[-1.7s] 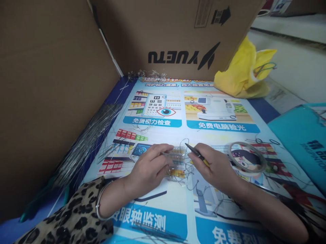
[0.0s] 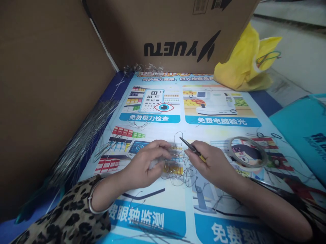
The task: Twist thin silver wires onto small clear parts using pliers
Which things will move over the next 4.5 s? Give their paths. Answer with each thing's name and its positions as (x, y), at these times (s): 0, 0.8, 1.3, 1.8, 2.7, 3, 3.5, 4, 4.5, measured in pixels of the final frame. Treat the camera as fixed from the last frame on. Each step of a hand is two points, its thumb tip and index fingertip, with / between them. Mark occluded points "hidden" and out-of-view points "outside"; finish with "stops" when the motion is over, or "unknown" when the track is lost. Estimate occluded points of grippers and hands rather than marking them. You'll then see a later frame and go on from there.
yellow-handled needle-nose pliers: (194, 150) (192, 150) (192, 151) (191, 149) (189, 149) (190, 149) (186, 144) (178, 147) (187, 141)
left hand: (165, 163)/(173, 160) (176, 171)/(174, 167) (170, 165)/(172, 167) (167, 159)/(169, 162) (167, 155)/(166, 158) (167, 156)/(166, 159) (168, 159)/(168, 162) (169, 162)/(170, 167) (171, 162)/(170, 166)
right hand: (187, 151)/(196, 158) (186, 152)/(194, 159) (186, 152)/(193, 158) (185, 152)/(193, 158) (186, 151)/(189, 154) (187, 152)/(190, 154) (194, 145)/(194, 147) (189, 145)/(189, 150) (196, 139)/(195, 143)

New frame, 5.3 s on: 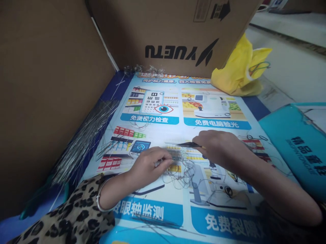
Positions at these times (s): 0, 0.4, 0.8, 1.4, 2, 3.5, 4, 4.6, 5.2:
yellow-handled needle-nose pliers: (193, 144) (194, 151) (192, 153) (198, 151) (196, 150) (194, 143) (195, 145) (194, 144) (191, 148)
clear part with silver wires: (174, 159) (175, 159) (175, 161) (173, 158) (173, 158) (172, 152) (171, 153) (172, 153) (172, 155)
left hand: (171, 160)/(171, 163) (169, 159)/(170, 150) (170, 159)/(172, 158) (168, 156)/(167, 158) (168, 156)/(167, 158) (164, 150)/(165, 144) (161, 153)/(159, 150) (164, 152)/(166, 156) (164, 149)/(167, 154)
right hand: (200, 145)/(199, 147) (194, 153)/(194, 153) (191, 155)/(190, 155) (206, 145)/(198, 143) (202, 143)/(195, 143) (203, 141)/(197, 138) (203, 142)/(196, 138) (200, 142)/(195, 139) (196, 145)/(192, 142)

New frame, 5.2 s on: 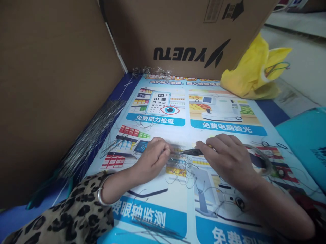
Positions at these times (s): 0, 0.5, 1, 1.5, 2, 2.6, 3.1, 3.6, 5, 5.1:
left hand: (169, 151)/(171, 156) (171, 153)/(170, 158) (169, 156)/(173, 158) (170, 164)/(173, 164) (178, 156)/(173, 162) (174, 151)/(175, 154) (172, 150)/(175, 151) (176, 153)/(174, 147) (175, 148)/(178, 151) (175, 147)/(178, 151)
right hand: (203, 148)/(199, 145) (206, 148)/(201, 144) (206, 148)/(201, 145) (206, 149)/(202, 145) (205, 148)/(201, 145) (205, 148)/(201, 149) (202, 149)/(198, 149) (204, 150)/(202, 151) (205, 149)/(201, 146) (205, 149)/(201, 147)

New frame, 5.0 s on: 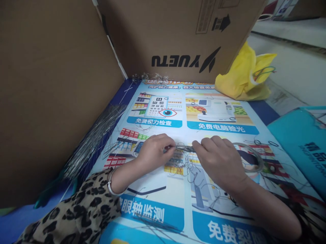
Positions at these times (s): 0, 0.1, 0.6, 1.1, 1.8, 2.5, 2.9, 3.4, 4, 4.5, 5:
left hand: (172, 147)/(175, 150) (172, 147)/(175, 150) (172, 146)/(174, 148) (171, 147)/(173, 145) (169, 147)/(171, 145) (169, 146)/(169, 144) (170, 145)/(169, 145) (169, 146)/(169, 144) (168, 153)/(177, 147) (169, 157)/(175, 153) (171, 158)/(183, 152)

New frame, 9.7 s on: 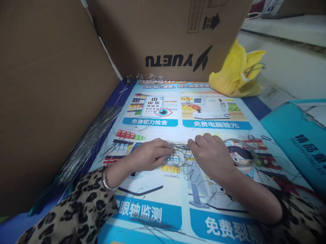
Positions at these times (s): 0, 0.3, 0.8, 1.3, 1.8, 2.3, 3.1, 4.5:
left hand: (166, 156)/(175, 154) (166, 157)/(175, 155) (167, 157)/(173, 155) (165, 155)/(174, 152) (166, 158)/(169, 150) (167, 146)/(170, 148) stops
right hand: (195, 145)/(193, 145) (196, 146)/(195, 147) (196, 149)/(195, 151) (196, 149)/(195, 152) (196, 149)/(195, 151) (196, 150)/(194, 151) (195, 150)/(193, 151) (196, 148)/(193, 147)

